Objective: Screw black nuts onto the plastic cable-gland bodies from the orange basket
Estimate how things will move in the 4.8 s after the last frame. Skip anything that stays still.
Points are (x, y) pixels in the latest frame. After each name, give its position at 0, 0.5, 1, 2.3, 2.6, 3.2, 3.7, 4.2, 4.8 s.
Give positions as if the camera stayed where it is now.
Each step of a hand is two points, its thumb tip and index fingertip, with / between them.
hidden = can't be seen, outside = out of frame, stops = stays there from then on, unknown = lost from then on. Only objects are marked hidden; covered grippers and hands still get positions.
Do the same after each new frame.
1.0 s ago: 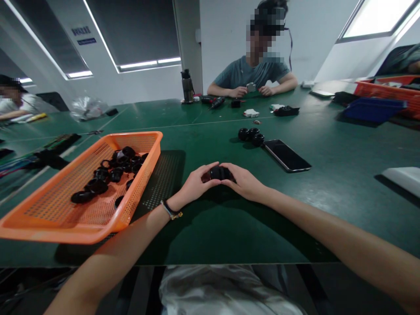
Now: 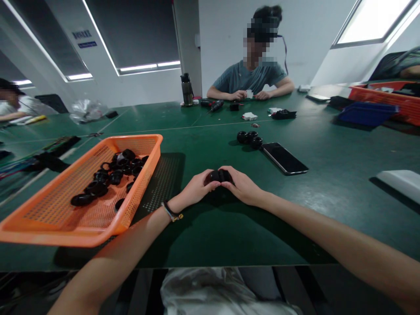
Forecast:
left hand: (220, 182)/(218, 179) (219, 179)/(215, 182) (218, 183)/(215, 179) (221, 181)/(217, 176) (221, 183)/(215, 175) (217, 174)/(217, 180) (220, 178)/(220, 180) stops

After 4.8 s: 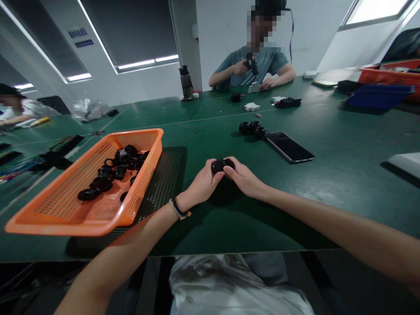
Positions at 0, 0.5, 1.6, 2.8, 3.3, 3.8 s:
black cable gland with nut: (222, 165) (221, 167) (221, 173) (225, 172) (220, 174) (221, 175)
left hand: (222, 170)/(219, 164) (223, 173)/(220, 167) (213, 160)/(222, 177) (221, 165)/(220, 168) (211, 161)/(220, 176) (210, 165)/(219, 173)

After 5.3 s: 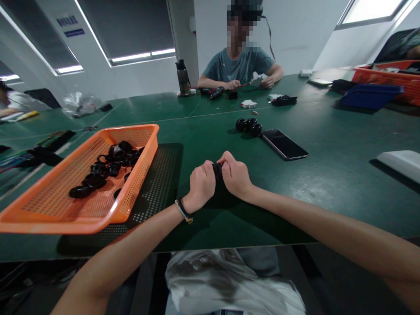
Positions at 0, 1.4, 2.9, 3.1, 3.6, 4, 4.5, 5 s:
right hand: (224, 162)/(219, 167) (220, 170)/(217, 173) (222, 162)/(220, 167) stops

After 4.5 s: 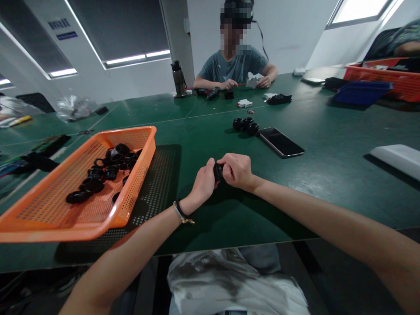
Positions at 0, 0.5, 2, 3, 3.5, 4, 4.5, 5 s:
black cable gland with nut: (219, 171) (217, 171) (218, 167) (220, 170) (219, 166) (218, 154) (270, 116) (262, 121)
left hand: (211, 158)/(219, 174) (206, 161)/(213, 175) (211, 155)/(218, 175) (210, 161)/(212, 168) (214, 160)/(212, 166) (213, 160)/(209, 150) (213, 164)/(212, 155) (219, 170)/(220, 166)
right hand: (224, 164)/(220, 169) (222, 163)/(216, 168) (221, 158)/(218, 164) (225, 161)/(221, 166) (221, 157)/(219, 164) (214, 166)/(213, 152) (260, 124)/(269, 113) (259, 125)/(264, 118)

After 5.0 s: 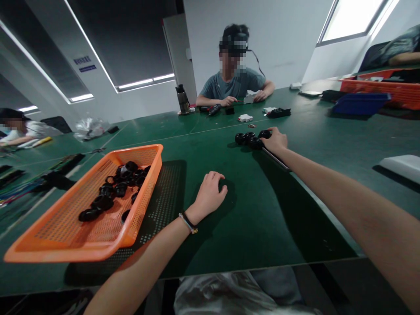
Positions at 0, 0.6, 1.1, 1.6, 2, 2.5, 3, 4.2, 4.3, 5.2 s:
black plastic cable-gland body: hidden hidden hidden hidden hidden hidden hidden (227, 169) (227, 169) (230, 180)
left hand: (225, 185)/(226, 181) (227, 189)/(226, 184) (226, 196)/(219, 196) (148, 175)/(148, 167) (128, 171)/(133, 169) unknown
right hand: (261, 139)/(266, 132) (244, 152)/(242, 140) (225, 183)/(220, 174) (226, 185)/(220, 175) (227, 185)/(221, 174) (228, 184)/(221, 174) (228, 185)/(221, 174) (234, 176)/(225, 174) stops

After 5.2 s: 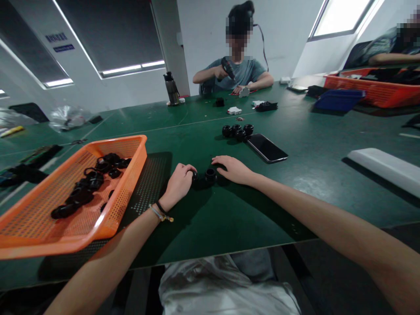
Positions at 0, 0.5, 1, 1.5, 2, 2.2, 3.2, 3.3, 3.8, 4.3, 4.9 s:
black plastic cable-gland body: (215, 172) (214, 172) (214, 176) (215, 175) (215, 174) (215, 171) (209, 175) stops
left hand: (188, 171)/(196, 174) (194, 180)/(192, 165) (197, 179)/(195, 173) (196, 179)/(192, 166) (193, 177)/(197, 165) (195, 177)/(199, 166) (198, 181)/(200, 168) (199, 182)/(201, 169) stops
right hand: (217, 168)/(210, 166) (221, 172)/(208, 163) (213, 187)/(204, 169) (213, 186)/(204, 168) (212, 184)/(207, 170) (211, 181)/(206, 167) (209, 183)/(209, 170) (208, 184)/(209, 170) (207, 185)/(208, 172) (211, 185)/(204, 171) (210, 182)/(202, 170)

